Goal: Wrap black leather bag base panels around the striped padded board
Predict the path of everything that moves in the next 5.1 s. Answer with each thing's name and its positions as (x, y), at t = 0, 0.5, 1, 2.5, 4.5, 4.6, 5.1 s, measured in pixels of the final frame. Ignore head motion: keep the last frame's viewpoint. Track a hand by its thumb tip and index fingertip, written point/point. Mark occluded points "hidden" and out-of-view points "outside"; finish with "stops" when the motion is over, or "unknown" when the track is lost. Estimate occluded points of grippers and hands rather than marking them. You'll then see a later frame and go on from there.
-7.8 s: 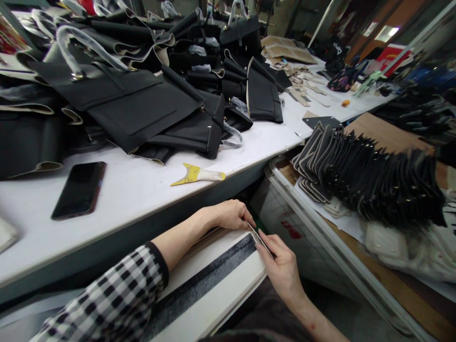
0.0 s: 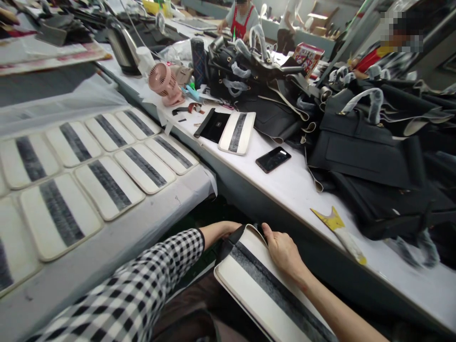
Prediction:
black leather bag with striped white base board: (269, 289) (267, 284) (273, 291) (285, 297) (275, 290) (287, 302) (286, 305)
right hand: (263, 224)/(263, 246) (259, 225)/(260, 251) (254, 230)/(246, 226) (282, 256)/(273, 241) outside outside outside

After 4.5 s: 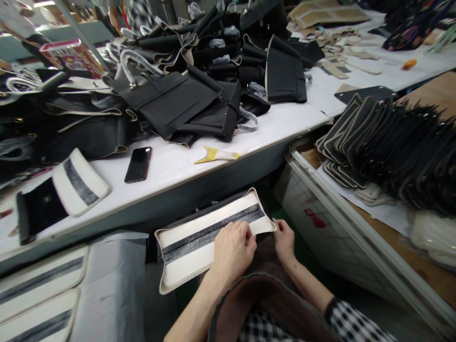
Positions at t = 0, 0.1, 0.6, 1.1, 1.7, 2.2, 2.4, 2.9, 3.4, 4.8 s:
left hand: (251, 237)/(249, 242) (251, 237)/(249, 242) (246, 244)/(246, 238) (223, 256)/(222, 261) (209, 274)/(207, 272) (203, 277)/(204, 272) (203, 277)/(204, 273) (203, 266)/(202, 273) (204, 262)/(203, 270) (169, 285)/(168, 289)
right hand: (270, 222)/(262, 226) (279, 239)/(272, 235) (260, 256)/(256, 241) (240, 263)/(238, 249) (239, 261)/(234, 249) (214, 269)/(208, 268) (215, 270)/(212, 276) (220, 262)/(210, 259) (226, 269)/(219, 257) (192, 290)/(183, 278)

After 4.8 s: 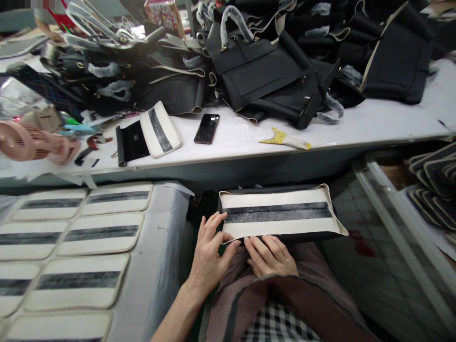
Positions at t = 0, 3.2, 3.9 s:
black leather bag with striped white base board: (278, 214) (277, 223) (286, 216)
yellow forked hand tool: (285, 140) (345, 210) (358, 258)
left hand: (232, 242)/(231, 244) (347, 224)/(344, 227) (345, 222)/(349, 221)
right hand: (249, 255)/(245, 241) (332, 216)/(329, 221) (355, 237)/(348, 257)

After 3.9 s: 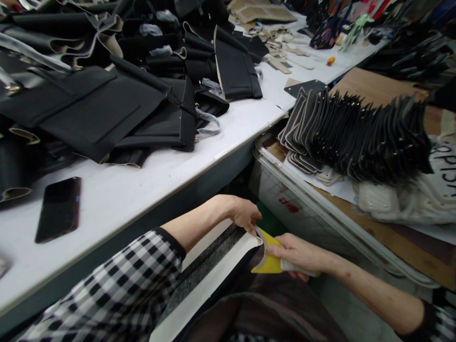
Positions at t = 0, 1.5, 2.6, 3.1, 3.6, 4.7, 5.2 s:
black leather bag with striped white base board: (207, 269) (202, 267) (208, 267) (203, 276) (196, 273) (202, 268) (203, 264)
yellow forked hand tool: (278, 258) (245, 264) hidden hidden (256, 216) (219, 201) (226, 197)
left hand: (254, 236)/(261, 224) (244, 233)/(255, 230) (253, 227)/(242, 213) (244, 219)/(233, 192) (222, 213)/(226, 208) (223, 210)/(230, 207) (223, 210)/(224, 197)
right hand: (266, 247)/(273, 261) (245, 241)/(246, 271) unknown

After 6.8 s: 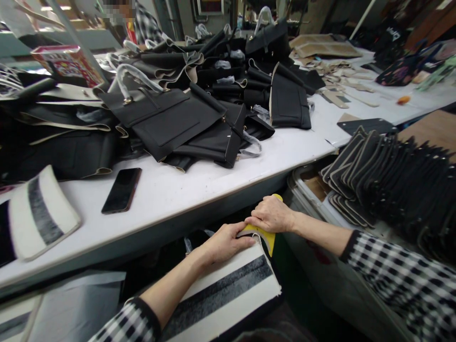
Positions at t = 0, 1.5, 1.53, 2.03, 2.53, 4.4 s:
black leather bag with striped white base board: (221, 293) (214, 299) (214, 301) (217, 295) (217, 298) (199, 302)
yellow forked hand tool: (265, 226) (271, 251) (270, 251) (272, 259) (274, 264) (133, 283)
left hand: (255, 241)/(257, 231) (256, 238)/(255, 246) (255, 236)/(255, 247) (256, 242)/(258, 239) (255, 243)/(260, 241) (148, 289)/(165, 289)
right hand: (247, 220)/(260, 221) (252, 232)/(263, 241) (253, 232)/(263, 242) (260, 240)/(271, 254) (262, 241)/(272, 257) (91, 305)/(138, 275)

